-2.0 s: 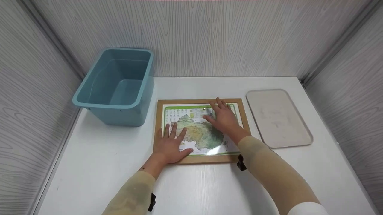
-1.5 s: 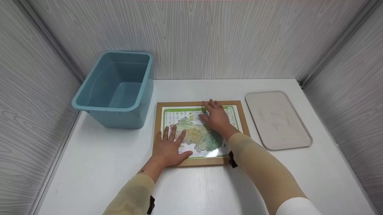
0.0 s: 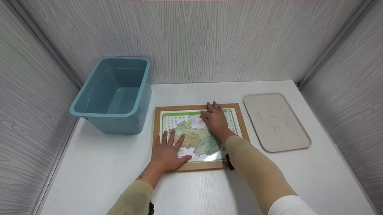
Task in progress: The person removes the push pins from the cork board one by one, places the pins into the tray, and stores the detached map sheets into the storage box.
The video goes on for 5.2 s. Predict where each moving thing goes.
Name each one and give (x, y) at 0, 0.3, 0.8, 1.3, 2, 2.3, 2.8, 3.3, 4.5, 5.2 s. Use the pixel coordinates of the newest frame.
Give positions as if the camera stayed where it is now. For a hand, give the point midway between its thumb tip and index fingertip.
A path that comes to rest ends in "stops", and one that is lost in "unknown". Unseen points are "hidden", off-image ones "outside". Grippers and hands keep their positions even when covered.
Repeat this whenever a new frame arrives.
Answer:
small dark push pin: (201, 113) (201, 114) (201, 114) (201, 114) (201, 114) (201, 114) (201, 114) (201, 114) (202, 113) (219, 110)
right hand: (199, 111) (199, 111) (199, 111) (199, 111) (199, 111) (199, 111) (199, 111) (199, 110) (200, 110) (216, 106)

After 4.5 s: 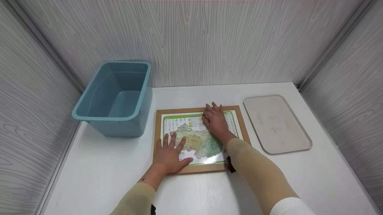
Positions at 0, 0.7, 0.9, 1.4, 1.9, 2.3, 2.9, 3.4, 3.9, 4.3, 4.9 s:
small dark push pin: (202, 116) (219, 112) (227, 112) (243, 113) (255, 117) (259, 119) (261, 120) (262, 122) hidden hidden hidden
right hand: (201, 113) (217, 109) (224, 110) (240, 110) (252, 114) (255, 117) (258, 119) (259, 120) (259, 118) (253, 116) (242, 114)

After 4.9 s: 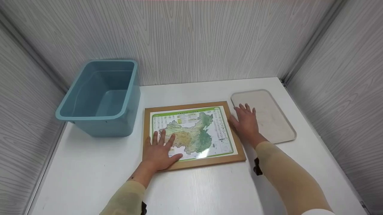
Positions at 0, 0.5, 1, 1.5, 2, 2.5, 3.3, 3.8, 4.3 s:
right hand: (230, 109) (218, 112) (214, 115) (212, 116) stops

